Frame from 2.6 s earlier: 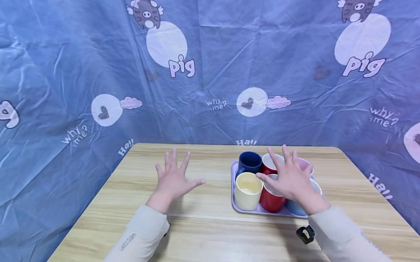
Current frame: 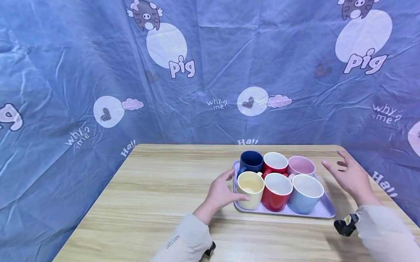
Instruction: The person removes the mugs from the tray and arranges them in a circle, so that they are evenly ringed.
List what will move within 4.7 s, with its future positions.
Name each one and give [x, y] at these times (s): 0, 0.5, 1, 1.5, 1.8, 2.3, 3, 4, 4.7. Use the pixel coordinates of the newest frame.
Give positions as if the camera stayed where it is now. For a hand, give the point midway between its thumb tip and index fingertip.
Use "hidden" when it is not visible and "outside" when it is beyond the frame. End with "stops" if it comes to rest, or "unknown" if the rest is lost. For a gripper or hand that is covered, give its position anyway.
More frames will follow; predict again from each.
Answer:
pale yellow mug: [250, 191] [250, 191] [250, 191] [250, 191] [250, 191] [250, 190] [250, 171] [207, 147] [184, 150]
left hand: [247, 184] [250, 187] [251, 189] [252, 189] [253, 189] [253, 188] [252, 170] [207, 146] [184, 149]
right hand: [339, 156] [340, 172] [334, 185] [333, 191] stops

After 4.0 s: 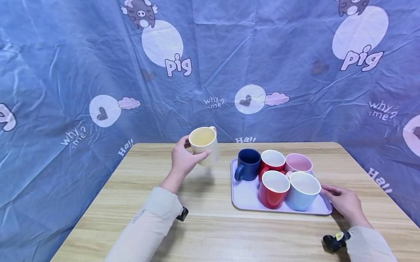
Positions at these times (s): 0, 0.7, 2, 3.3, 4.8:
pale yellow mug: [204, 146] [181, 149] [177, 155] [177, 157] [179, 158]
left hand: [204, 144] [181, 148] [179, 153] [178, 156] [234, 163]

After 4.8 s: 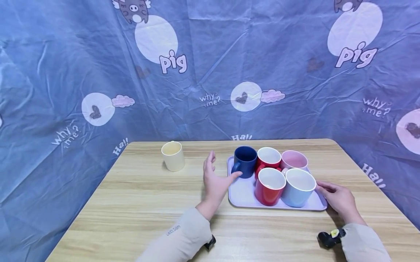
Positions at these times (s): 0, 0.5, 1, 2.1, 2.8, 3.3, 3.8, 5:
red mug with white interior: [270, 187] [270, 187] [270, 187] [272, 182] [269, 153] [238, 135] [200, 130] [147, 143]
left hand: [230, 161] [259, 173] [273, 183] [277, 178] [273, 149] [240, 131] [200, 126] [145, 140]

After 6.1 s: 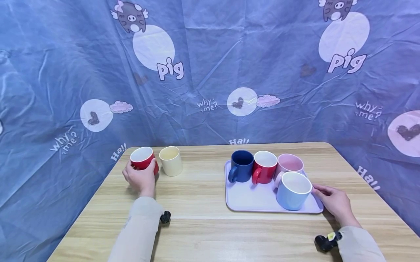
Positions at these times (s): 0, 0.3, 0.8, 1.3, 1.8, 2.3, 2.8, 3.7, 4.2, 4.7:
red mug with white interior: [144, 162] [147, 164] [150, 166] [151, 168] stops
left hand: [144, 160] [146, 162] [149, 164] [150, 166] [152, 167] [148, 164] [157, 158] [222, 157] [254, 165] [276, 173]

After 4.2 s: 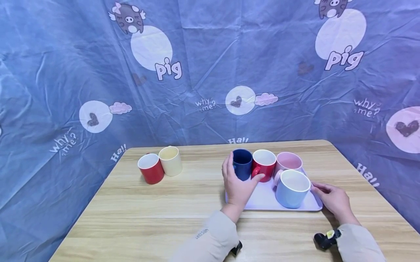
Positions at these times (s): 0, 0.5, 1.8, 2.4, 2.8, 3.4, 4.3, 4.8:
light blue mug: [293, 189] [293, 189] [294, 189] [294, 188] [296, 186] [302, 167] [239, 139] [211, 142]
left hand: [252, 164] [274, 171] [301, 186] [302, 187] [305, 184] [310, 162] [244, 132] [214, 136]

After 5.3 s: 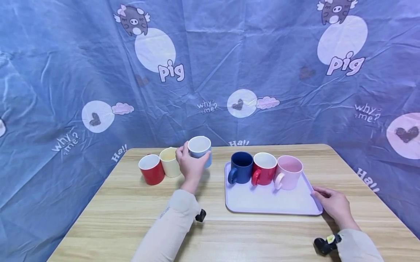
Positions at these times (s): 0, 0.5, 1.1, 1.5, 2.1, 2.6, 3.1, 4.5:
light blue mug: [200, 152] [195, 159] [193, 165] [192, 166] stops
left hand: [203, 147] [198, 154] [195, 159] [194, 161] [192, 161] [192, 160] [191, 159] [237, 176]

